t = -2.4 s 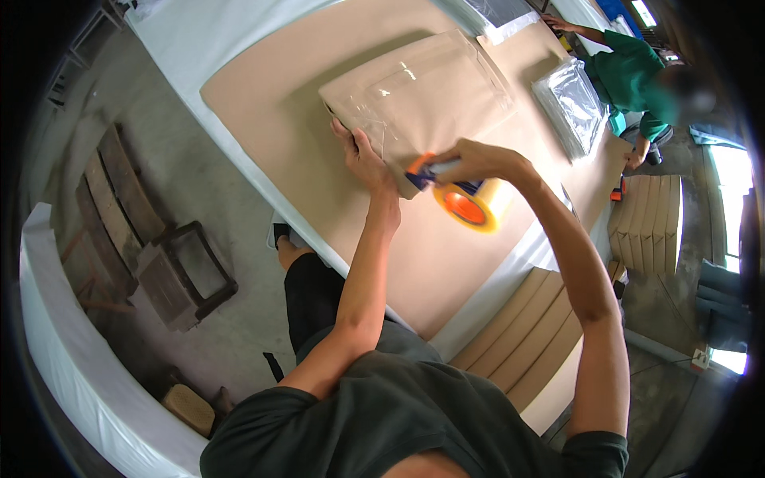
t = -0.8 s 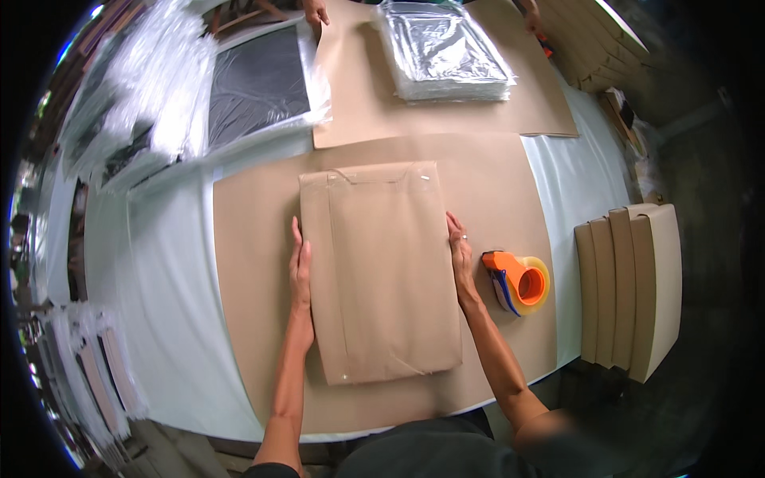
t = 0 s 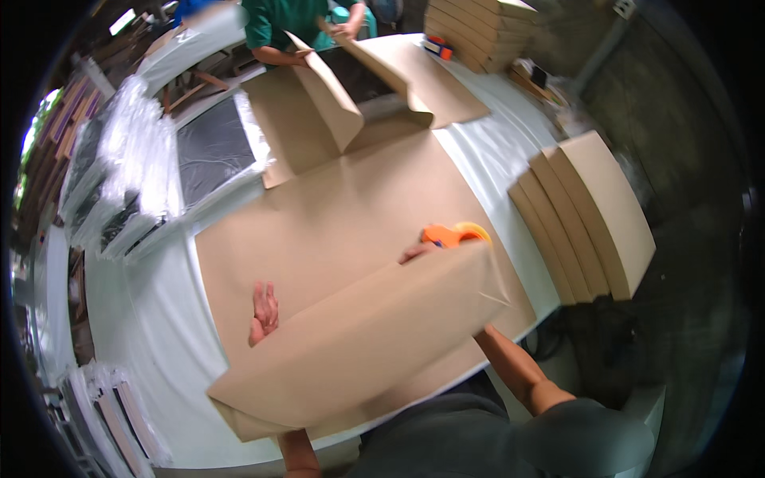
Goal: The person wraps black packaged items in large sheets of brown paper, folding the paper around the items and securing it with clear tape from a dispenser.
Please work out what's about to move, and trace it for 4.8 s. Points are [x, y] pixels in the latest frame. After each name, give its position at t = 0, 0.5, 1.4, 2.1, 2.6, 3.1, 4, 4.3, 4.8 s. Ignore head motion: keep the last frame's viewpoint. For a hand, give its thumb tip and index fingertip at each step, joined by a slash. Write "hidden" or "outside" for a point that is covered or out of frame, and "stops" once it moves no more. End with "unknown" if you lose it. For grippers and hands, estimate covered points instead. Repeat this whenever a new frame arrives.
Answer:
taped brown paper parcel: [359, 341] [657, 321] [639, 217] [631, 271] stops
bundle of black boards in clear plastic: [86, 436] [86, 436] [86, 436] [86, 436] [86, 436] [97, 449] [97, 443] [110, 445] [122, 439]
left hand: [248, 312]/[259, 280] [400, 291]/[403, 231] [623, 220]/[631, 193] [284, 466]/[268, 457] outside outside/[128, 471] outside/[126, 474] outside/[163, 467] [163, 458]/[156, 450]
right hand: [425, 289]/[410, 248] [632, 269]/[613, 220] [640, 201]/[637, 174] [370, 329]/[339, 310] [160, 439]/[158, 423] [119, 452]/[128, 444] [89, 440]/[94, 435] [96, 448]/[99, 441] [97, 459]/[102, 452]

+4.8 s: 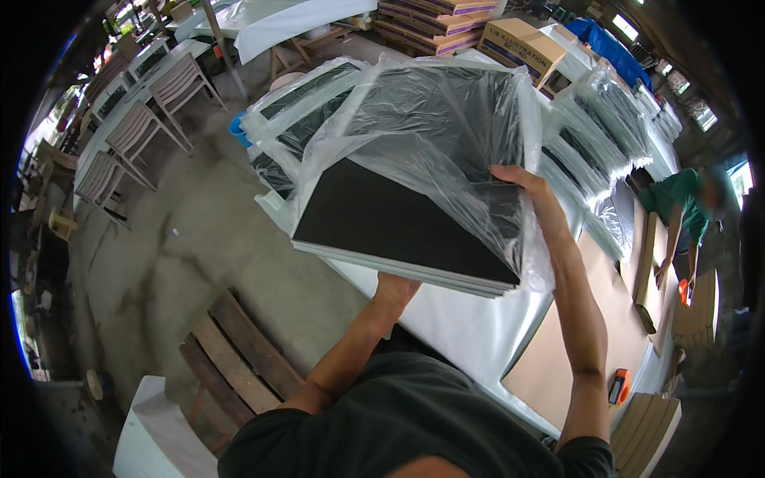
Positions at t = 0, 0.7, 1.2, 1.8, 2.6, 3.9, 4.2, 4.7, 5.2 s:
bundle of black boards in clear plastic: [418, 179] [480, 240] [529, 315] [610, 319] [599, 332] [604, 343] [593, 349] [590, 345] [572, 355]
left hand: [435, 262]/[421, 241] [422, 278]/[421, 252] [478, 328]/[475, 294] [582, 342]/[588, 314] [597, 333]/[607, 307] [606, 338]/[602, 316] [601, 326]/[595, 307] [630, 321]/[621, 306] [609, 303]/[604, 307]
right hand: [509, 170]/[492, 174] [567, 283]/[555, 276] [586, 379]/[580, 347] [599, 396]/[615, 374] [622, 375]/[627, 368] [641, 372]/[643, 362] [632, 379]/[631, 372] [639, 369]/[635, 367] [629, 349]/[624, 349]

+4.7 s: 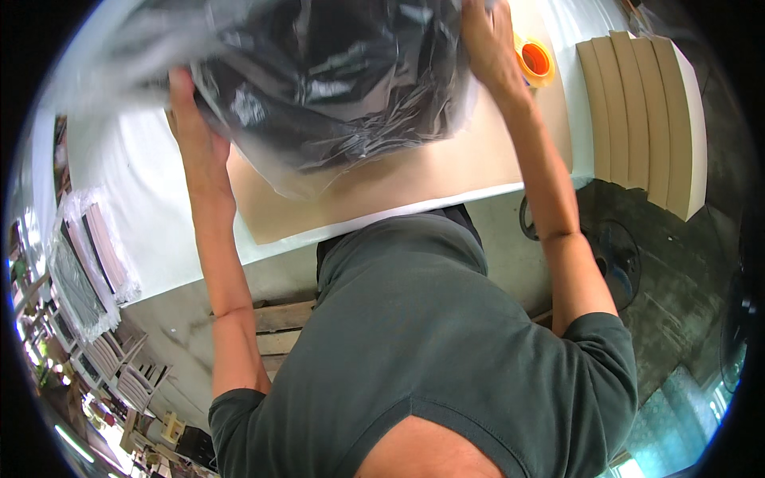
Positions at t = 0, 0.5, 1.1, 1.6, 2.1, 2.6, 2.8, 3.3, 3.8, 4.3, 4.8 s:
orange tape dispenser: [533, 62] [533, 62] [533, 62] [533, 62] [521, 52] [699, 107] [700, 99] stops
bundle of black boards in clear plastic: [323, 72] [385, 73] [384, 76] [385, 69] [362, 61] [368, 60] [365, 60] [379, 59] [379, 59] [379, 59] [380, 67]
large brown paper sheet: [388, 167] [388, 167] [388, 167] [388, 167] [388, 167] [388, 167] [388, 167] [384, 80] [396, 74] [405, 88] [409, 97]
left hand: [182, 62]/[196, 46] [295, 2]/[314, 6] [290, 17]/[303, 22] [310, 19]/[305, 21] [299, 26]/[301, 28] [329, 78]/[312, 71] [319, 83]/[295, 76] [227, 173]/[208, 162] [243, 188]/[244, 184] [282, 101]/[281, 91] [307, 72]/[303, 60]
right hand: [448, 8]/[448, 10] outside/[434, 1] [420, 4]/[431, 10] outside/[451, 4] [517, 78]/[535, 66] [701, 116]/[713, 121] [639, 82]/[654, 86] [548, 99]/[559, 108] [555, 107]/[564, 112] [560, 106]/[568, 100] [556, 96]/[561, 95]

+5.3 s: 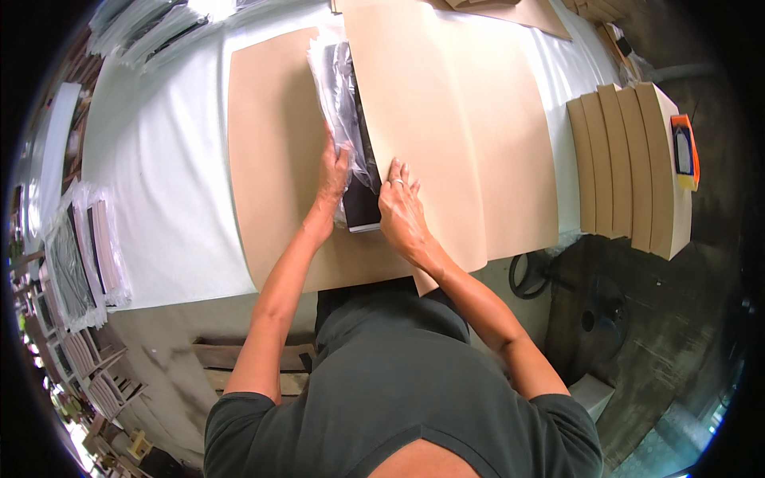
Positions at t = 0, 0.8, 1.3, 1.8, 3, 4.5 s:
bundle of black boards in clear plastic: [347, 131] [339, 125] [332, 119] [330, 118] [353, 129] hidden
large brown paper sheet: [400, 149] [397, 135] [411, 129] [411, 123] [385, 146] [402, 159]
left hand: [348, 140]/[327, 120] [350, 138]/[327, 123] [369, 145]/[319, 124] [369, 147]/[321, 122] [258, 222]/[222, 226] [419, 260]/[422, 220]
right hand: [397, 203]/[394, 177] [378, 210]/[382, 196] [469, 192]/[488, 162] [449, 47]/[446, 43] [410, 128]/[409, 97] [409, 108]/[403, 125]

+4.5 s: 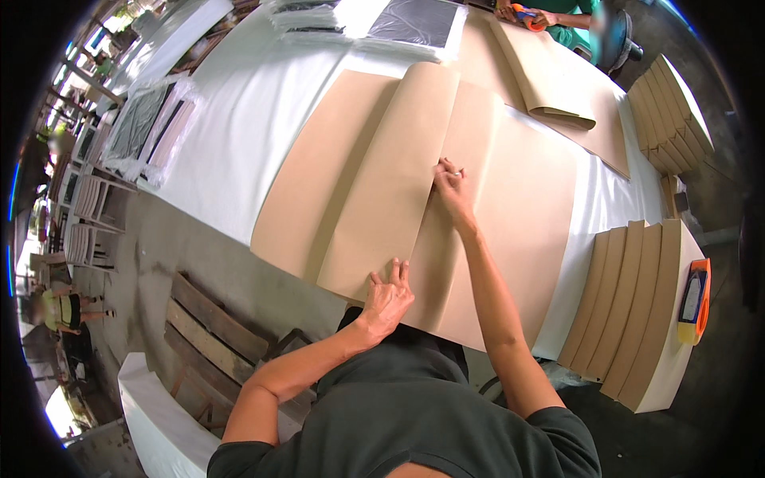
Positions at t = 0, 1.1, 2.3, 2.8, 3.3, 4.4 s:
orange tape dispenser: [694, 300] [694, 300] [694, 300] [694, 300] [693, 284] [466, 176]
large brown paper sheet: [406, 197] [428, 178] [428, 195] [419, 189] [428, 193] [420, 202]
left hand: [381, 296]/[401, 262] [394, 131]/[388, 122] [441, 163]/[442, 134] [424, 155]/[428, 131] [437, 158]/[452, 141] [448, 136]/[463, 124]
right hand: [439, 168]/[431, 183] [436, 227]/[428, 209] [458, 241]/[480, 226] [572, 157]/[585, 143] [691, 274]/[715, 273] [456, 143]/[467, 153]

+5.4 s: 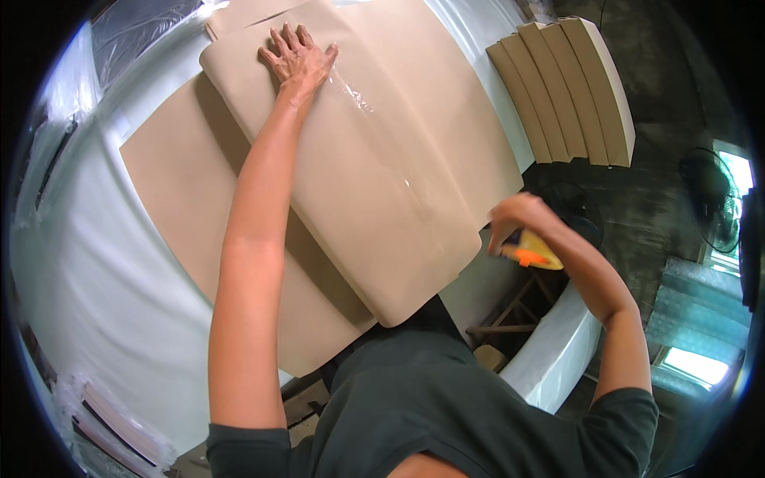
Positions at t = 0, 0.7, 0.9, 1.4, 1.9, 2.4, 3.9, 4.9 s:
orange tape dispenser: [530, 249] [491, 143] stops
large brown paper sheet: [347, 161] [366, 174] [375, 185] [379, 200] [370, 188] [382, 194] [364, 175] [380, 191]
left hand: [336, 45]/[300, 22] [447, 172]/[453, 158] [447, 164]/[449, 156] [450, 187]/[460, 173] [353, 267]/[387, 237] [348, 254]/[384, 235] [411, 201]/[416, 171] [410, 203]/[419, 176]
right hand: [501, 253]/[502, 238] [453, 245]/[469, 207] [413, 233]/[442, 207] [366, 301]/[361, 278] [388, 238]/[396, 221] [352, 285]/[366, 267] [441, 171]/[437, 182] [431, 281]/[426, 268]

